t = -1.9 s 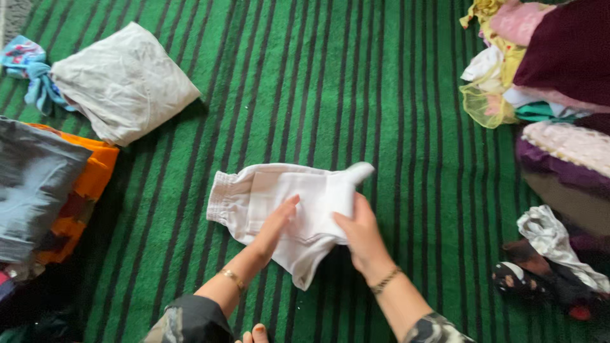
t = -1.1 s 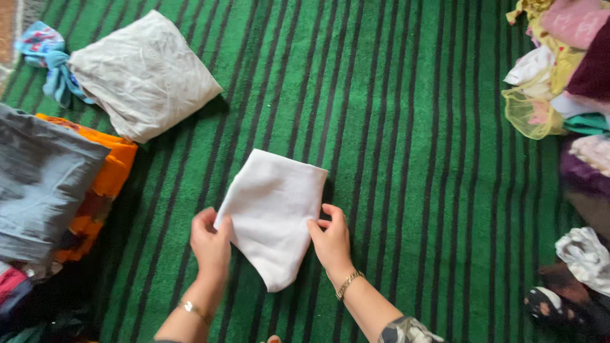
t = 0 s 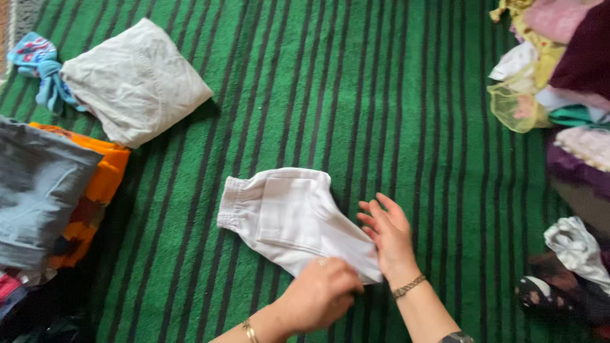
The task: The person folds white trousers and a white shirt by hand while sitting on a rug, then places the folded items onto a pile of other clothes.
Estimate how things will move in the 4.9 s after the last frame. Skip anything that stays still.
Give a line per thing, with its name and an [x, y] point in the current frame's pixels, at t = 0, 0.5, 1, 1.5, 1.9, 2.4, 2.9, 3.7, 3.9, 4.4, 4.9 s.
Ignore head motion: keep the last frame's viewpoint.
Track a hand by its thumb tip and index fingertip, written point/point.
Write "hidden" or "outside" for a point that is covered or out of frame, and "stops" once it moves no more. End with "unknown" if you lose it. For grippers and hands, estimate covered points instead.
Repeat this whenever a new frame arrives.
white trousers: [291, 219] [316, 216] [323, 223] [350, 210] [359, 209] [364, 212] [356, 210] [308, 199] [307, 203] [298, 206] [302, 204]
left hand: [348, 302]/[358, 291] [273, 218]/[256, 196] [313, 228]/[308, 201] [298, 282]/[315, 250] [306, 245]/[302, 245] [316, 223]/[314, 208] [322, 262]/[337, 229] [302, 203]/[316, 197] [236, 190]/[276, 198] [256, 198]/[252, 188] [341, 268]/[327, 216]
right hand: [375, 206]/[378, 197] [320, 246]/[321, 231] [395, 220]/[399, 211] [413, 248]/[419, 237] [359, 258]/[356, 249] [321, 259]/[324, 227] [474, 238]/[491, 223] [323, 210]/[342, 175] [304, 234]/[309, 203] [326, 257]/[334, 224] [368, 231]/[385, 216]

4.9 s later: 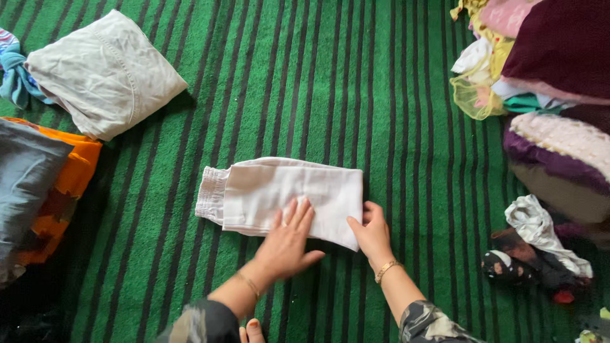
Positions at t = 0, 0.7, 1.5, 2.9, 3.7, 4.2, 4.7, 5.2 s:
white trousers: [284, 195] [241, 181] [227, 184] [202, 8] [195, 12] stops
left hand: [323, 254]/[309, 205] [240, 217]/[249, 220] [216, 202]/[223, 191] [198, 38]/[172, 24] [236, 114]/[226, 91] [218, 212]/[203, 178] outside outside
right hand: [349, 220]/[365, 205] [255, 211]/[252, 185] [298, 179]/[271, 192] [243, 23]/outside [237, 109]/[235, 81] [212, 200]/[204, 171] outside outside

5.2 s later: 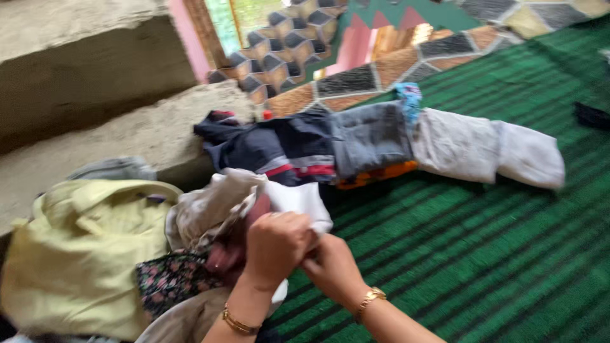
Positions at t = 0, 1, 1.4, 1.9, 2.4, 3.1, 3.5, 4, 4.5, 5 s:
white collared shirt: [297, 205] [593, 324] [532, 335] [528, 330] outside [533, 320] [521, 320] [555, 340] outside outside
left hand: [313, 229]/[302, 233] [513, 190]/[511, 188] [460, 290]/[445, 259] [431, 216]/[425, 218] [456, 150]/[458, 149] [379, 252]/[392, 242] [348, 254]/[349, 252] [391, 204]/[398, 205] outside [436, 288]/[432, 282]
right hand: [297, 260]/[308, 250] outside outside outside outside outside outside outside outside outside

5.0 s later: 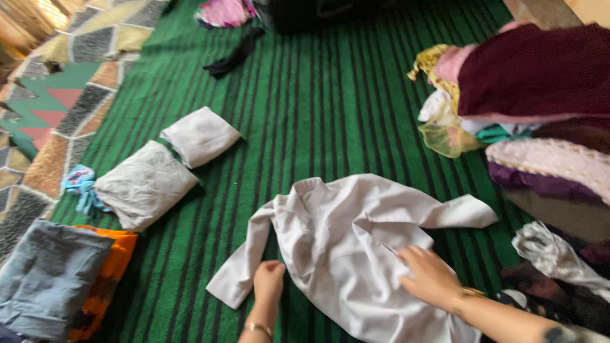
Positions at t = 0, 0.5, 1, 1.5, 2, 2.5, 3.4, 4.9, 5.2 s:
white collared shirt: [357, 252] [357, 253] [344, 237] [369, 293] [368, 288] [342, 257] [347, 246] stops
left hand: [280, 263]/[278, 260] [303, 245]/[311, 238] [303, 269]/[298, 283] [353, 302]/[343, 302] [323, 255]/[319, 254] [311, 246]/[309, 242] [331, 265]/[327, 266] [331, 263]/[333, 268] [332, 262]/[337, 270]
right hand: [401, 277]/[400, 254] [367, 208]/[365, 204] [408, 251]/[409, 242] [380, 266]/[383, 253] [367, 235]/[370, 229] [333, 244]/[337, 245] [338, 265]/[337, 266] [337, 271]/[340, 269] [337, 271]/[344, 268]

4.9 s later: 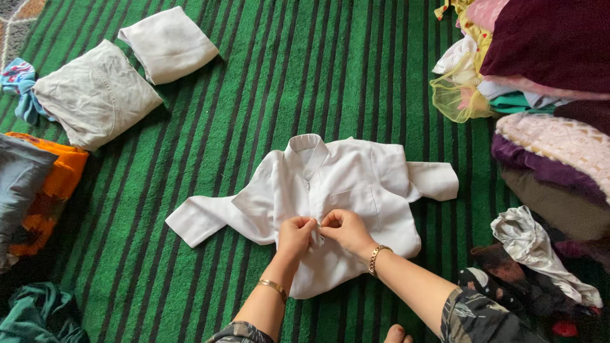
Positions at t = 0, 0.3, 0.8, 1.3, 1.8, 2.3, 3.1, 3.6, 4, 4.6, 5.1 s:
left hand: [315, 221]/[317, 226] [316, 220]/[320, 228] [317, 222]/[312, 221] [328, 238]/[325, 225] [310, 210]/[306, 205] [314, 204]/[311, 205] [317, 207]/[316, 208] [316, 208]/[315, 208] [316, 215]/[318, 215] [316, 213]/[320, 220] [315, 213]/[320, 221]
right hand: [321, 230]/[324, 228] [320, 230]/[328, 228] [330, 209]/[336, 219] [318, 214]/[335, 199] [333, 203]/[344, 198] [322, 203]/[318, 205] [322, 207]/[322, 208] [326, 210]/[324, 212] [323, 217]/[329, 218] [321, 222]/[329, 221] [321, 222]/[328, 223]

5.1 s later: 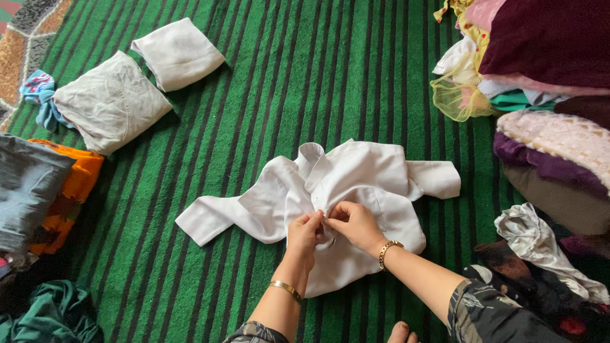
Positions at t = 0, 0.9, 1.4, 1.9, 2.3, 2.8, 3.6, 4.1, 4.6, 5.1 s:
left hand: [320, 211]/[325, 219] [323, 214]/[319, 209] [332, 215]/[306, 193] [313, 194]/[313, 187] [317, 202]/[314, 203] [321, 189]/[320, 190] [320, 192]/[321, 191] [321, 195]/[321, 193] [326, 202]/[324, 202] [320, 200]/[318, 202]
right hand: [326, 220]/[333, 221] [327, 204]/[333, 207] [329, 193]/[332, 193] [329, 197]/[327, 196] [327, 198]/[326, 201] [325, 194]/[328, 193] [326, 196]/[330, 197] [330, 199]/[330, 194] [328, 203]/[335, 204] [326, 207]/[333, 210]

